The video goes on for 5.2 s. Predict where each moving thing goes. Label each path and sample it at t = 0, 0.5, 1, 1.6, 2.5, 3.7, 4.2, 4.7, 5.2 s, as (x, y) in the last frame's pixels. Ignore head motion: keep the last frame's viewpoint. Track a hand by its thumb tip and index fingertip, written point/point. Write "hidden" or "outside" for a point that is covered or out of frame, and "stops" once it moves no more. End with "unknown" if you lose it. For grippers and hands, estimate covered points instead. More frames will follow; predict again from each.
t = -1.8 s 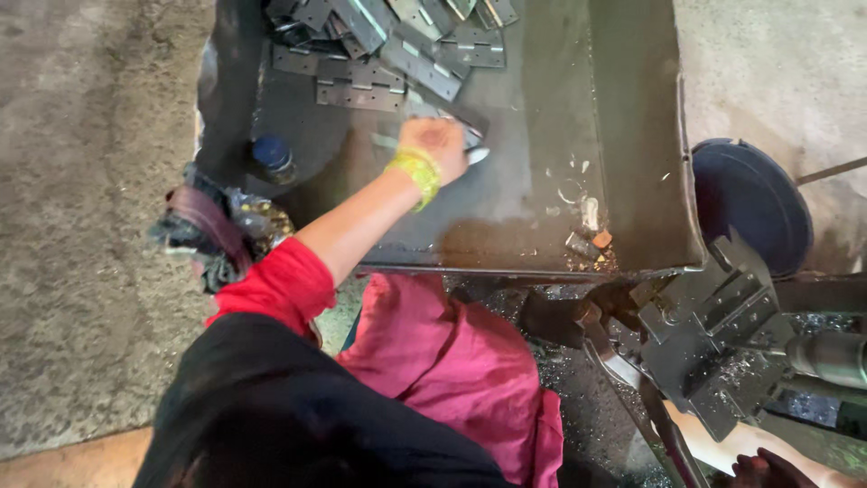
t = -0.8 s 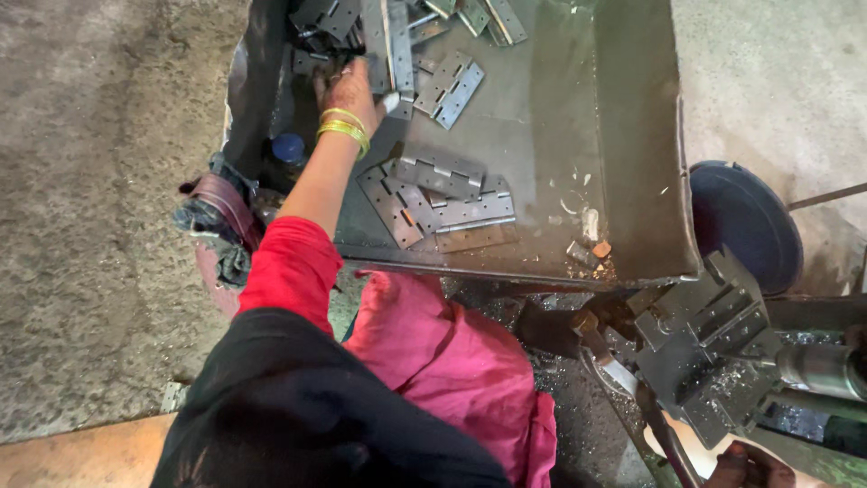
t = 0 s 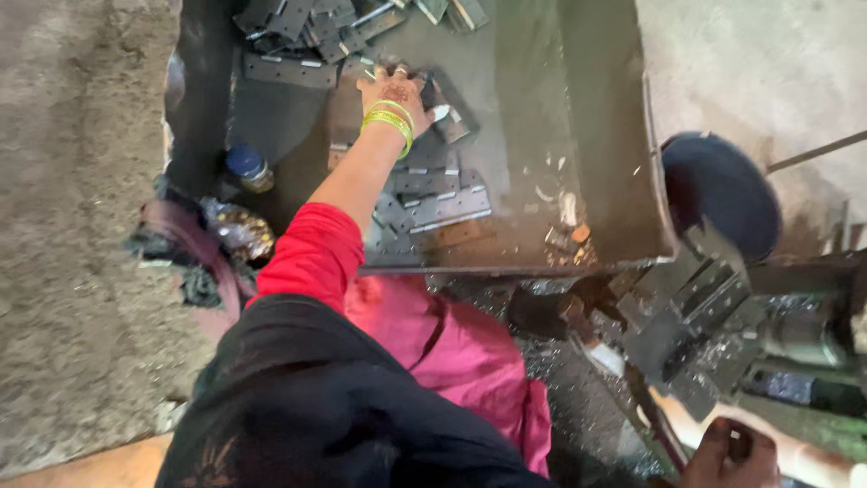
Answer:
metal press lever: (650, 413) (650, 413) (650, 413) (650, 413) (621, 410) (569, 401) (560, 401) (551, 397) (610, 418)
steel hinge: (427, 174) (428, 157) (423, 170) (409, 205) (579, 260) (677, 301) (681, 289) (697, 275) (635, 339)
steel hinge: (360, 73) (382, 72) stops
left hand: (437, 119)/(416, 89) (413, 150)/(406, 130) (406, 171)/(419, 125) (390, 204)/(373, 162) (531, 241)/(548, 223) (621, 329)/(607, 328) (640, 313)/(633, 308) (653, 302)/(647, 289) (599, 342)/(611, 336)
right hand: (720, 427)/(727, 432) (698, 408)/(703, 416) (663, 402)/(673, 406) (658, 395)/(667, 400) (616, 410)/(626, 411) (546, 410)/(557, 413) (539, 413)/(545, 418) (528, 409)/(535, 418) (620, 422)/(651, 418)

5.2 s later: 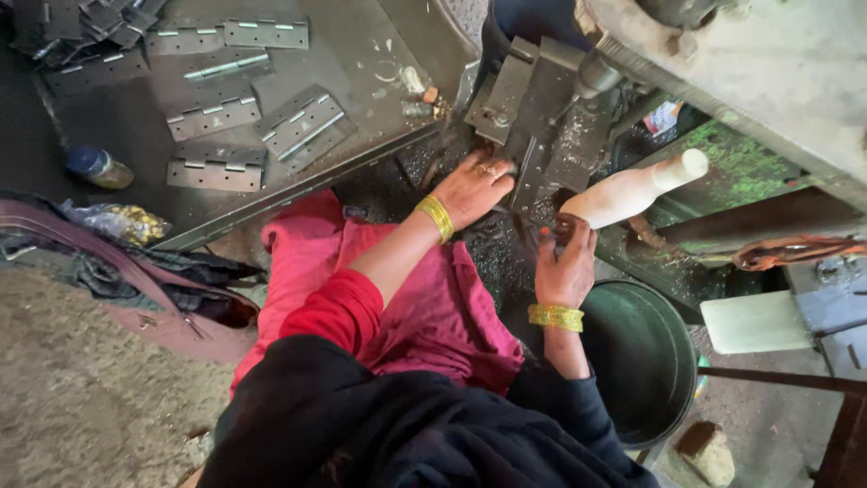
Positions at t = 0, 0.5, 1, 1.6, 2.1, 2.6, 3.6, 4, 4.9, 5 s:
metal press lever: (526, 233) (524, 235) (509, 262) (506, 259) (509, 259) (518, 258) (526, 258) (513, 258) (540, 225) (540, 225)
steel hinge: (526, 165) (544, 137) (539, 133) (537, 129) (543, 114) (552, 103) (556, 81) hidden hidden hidden
left hand: (504, 187)/(512, 177) (524, 167)/(525, 151) (522, 172)/(518, 166) (516, 171)/(516, 168) (530, 155)/(524, 159) (528, 146)/(525, 149) (539, 130)/(531, 129) (525, 127)/(522, 117) (331, 123)/(295, 74) (325, 125)/(291, 76)
right hand: (544, 237)/(565, 221) (530, 245)/(548, 230) (501, 277)/(519, 272) (496, 276)/(508, 280) (500, 277)/(507, 279) (506, 278)/(513, 285) (513, 276)/(526, 281) (498, 280)/(502, 275) (567, 223)/(580, 209) (566, 224)/(578, 210)

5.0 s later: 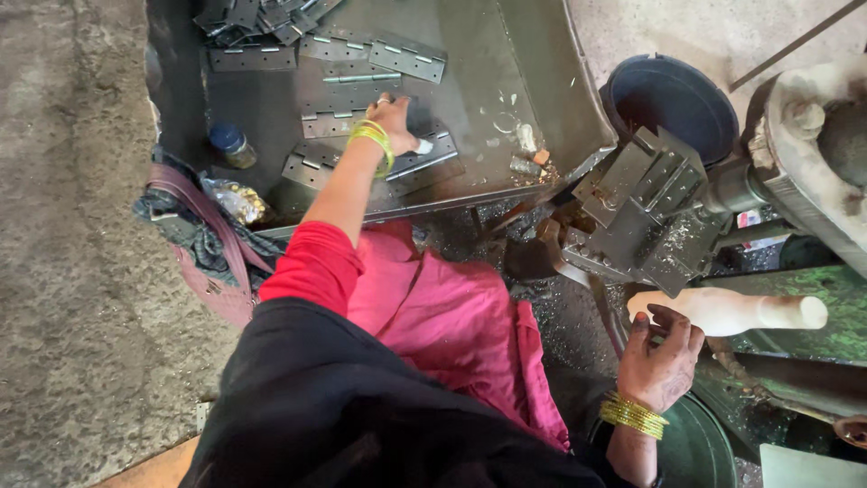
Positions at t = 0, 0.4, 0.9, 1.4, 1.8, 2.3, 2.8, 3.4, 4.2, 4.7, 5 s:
metal press lever: (606, 309) (606, 309) (606, 309) (606, 309) (606, 309) (606, 309) (606, 309) (606, 309) (560, 330) (549, 331) (574, 323)
steel hinge: (431, 148) (430, 145) (429, 124) (345, 149) (314, 191) (319, 180) (549, 297) (585, 279) (652, 233) (654, 228) (655, 213)
steel hinge: (313, 167) (313, 167) (313, 167) (273, 194) (275, 191) (277, 187) stops
left hand: (424, 150)/(407, 97) (423, 148)/(407, 96) (410, 111)/(402, 102) (414, 138)/(412, 114) (319, 146)/(311, 127) (297, 183)/(286, 157) (512, 263)/(510, 247) (525, 258)/(541, 247) (597, 255)/(591, 252) (592, 249)/(587, 250) (603, 241)/(594, 246)
right hand: (640, 318)/(657, 309) (638, 317)/(655, 308) (637, 317)/(652, 308) (634, 324)/(649, 317) (630, 324)/(642, 321) (623, 321)/(634, 319) (512, 284)/(512, 262) (567, 285)/(581, 267) (551, 354)/(569, 351) (541, 353)/(562, 346) (563, 350)/(581, 348)

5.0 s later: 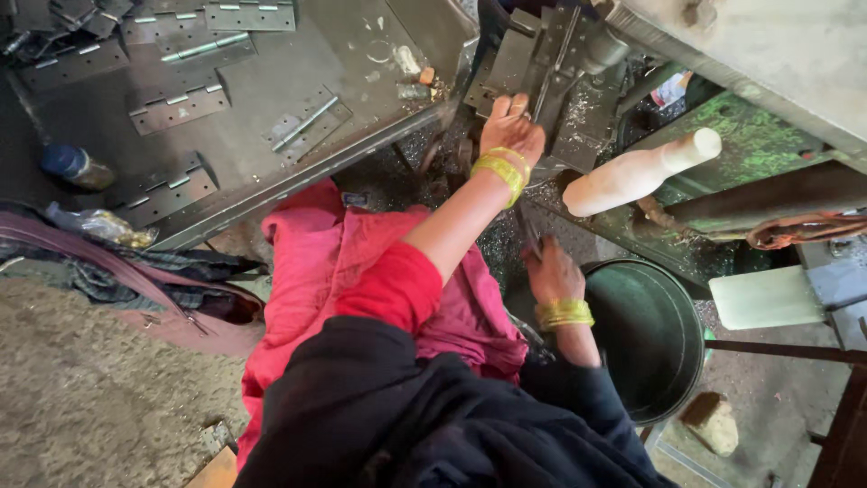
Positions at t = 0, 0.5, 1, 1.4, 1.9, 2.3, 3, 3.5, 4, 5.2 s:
metal press lever: (528, 233) (517, 240) (505, 245) (542, 246) (556, 196) (548, 203) (523, 233) (507, 245) (513, 247) (529, 219)
steel hinge: (545, 95) (553, 75) (557, 57) (545, 101) (536, 109) (528, 127) (527, 127) (539, 109) (544, 86) hidden
left hand: (524, 144)/(518, 152) (535, 123)/(531, 129) (538, 101)/(535, 99) (524, 143)/(523, 126) (502, 153)/(517, 113) (502, 146)/(509, 133) (507, 161)/(506, 158) (510, 158)/(512, 143) (533, 129)/(526, 129) (387, 141)/(383, 120)
right hand: (524, 261)/(541, 253) (514, 264)/(527, 265) (513, 259)/(509, 272) (558, 235)/(532, 232) (639, 184)/(590, 174) (579, 220)/(566, 204) (529, 262)/(536, 236) (502, 273)/(514, 262) (506, 270)/(521, 266) (544, 231)/(585, 214)

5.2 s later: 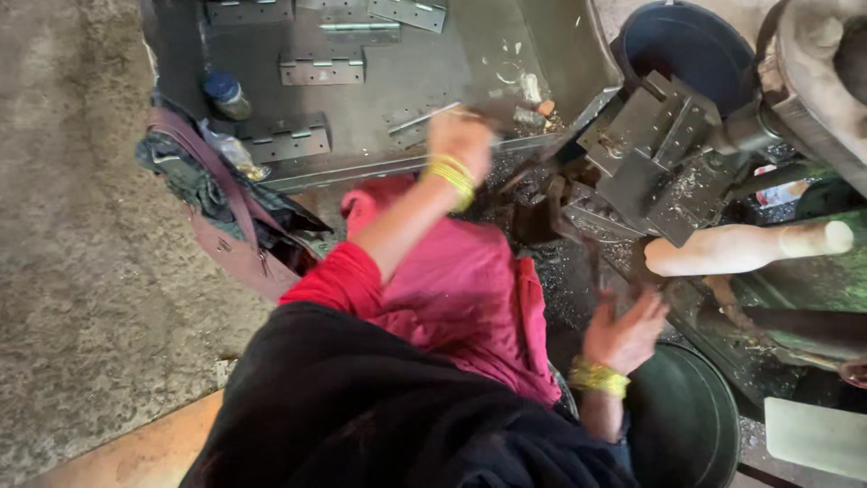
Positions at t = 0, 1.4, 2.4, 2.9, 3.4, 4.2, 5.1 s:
metal press lever: (593, 271) (579, 292) (570, 296) (560, 290) (602, 281) (599, 275) (572, 289)
steel hinge: (425, 122) (638, 176) (669, 142) (669, 123) (638, 185) (639, 179) (650, 164)
left hand: (482, 155)/(485, 134) (594, 212)/(591, 204) (618, 197)/(615, 192) (634, 177)/(638, 154) (594, 221)/(607, 199) (589, 226)/(592, 217) (602, 189)/(601, 186)
right hand: (604, 288)/(654, 285) (570, 310)/(587, 293) (554, 316)/(564, 316) (550, 312)/(561, 317) (629, 278)/(674, 269) (603, 282)/(635, 268) (555, 303)/(570, 312)

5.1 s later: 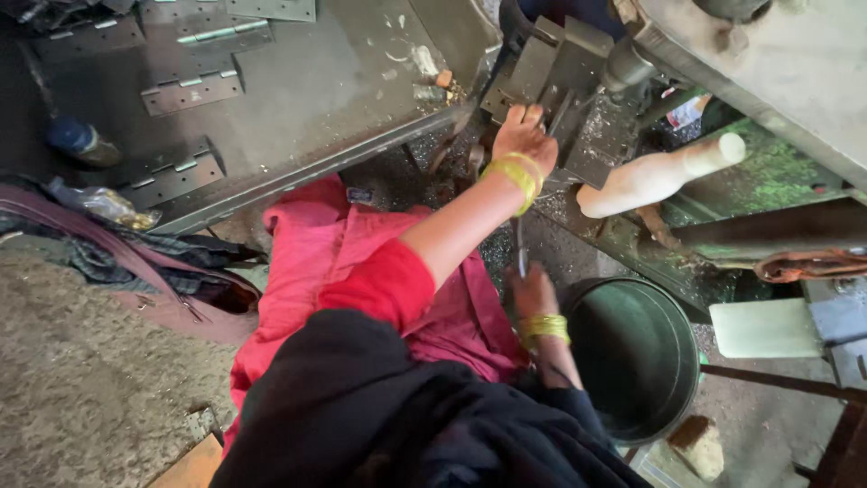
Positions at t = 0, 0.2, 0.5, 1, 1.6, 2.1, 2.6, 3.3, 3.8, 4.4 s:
metal press lever: (522, 251) (512, 252) (530, 247) (524, 257) (540, 236) stops
steel hinge: (559, 114) (564, 104) (572, 91) (579, 68) hidden hidden hidden hidden hidden hidden
steel hinge: (271, 8) (271, 8) (271, 8) (271, 8) (271, 8) (271, 8) (326, 84) (318, 83) (299, 118) (549, 125)
left hand: (525, 147)/(524, 144) (535, 155)/(532, 160) (552, 142)/(544, 144) (553, 131)/(548, 122) (309, 53)/(312, 62) (352, 83)/(340, 65) (321, 113)/(315, 106) (325, 88)/(291, 52) (287, 96)/(259, 81) (537, 138)/(547, 134)
right hand: (510, 267)/(527, 272) (506, 270)/(517, 276) (519, 271)/(530, 276) (513, 271)/(527, 275) (575, 254)/(623, 236) (590, 236)/(650, 222) (587, 231)/(630, 213) (579, 216)/(617, 208) (569, 222)/(603, 206) (560, 233)/(594, 217)

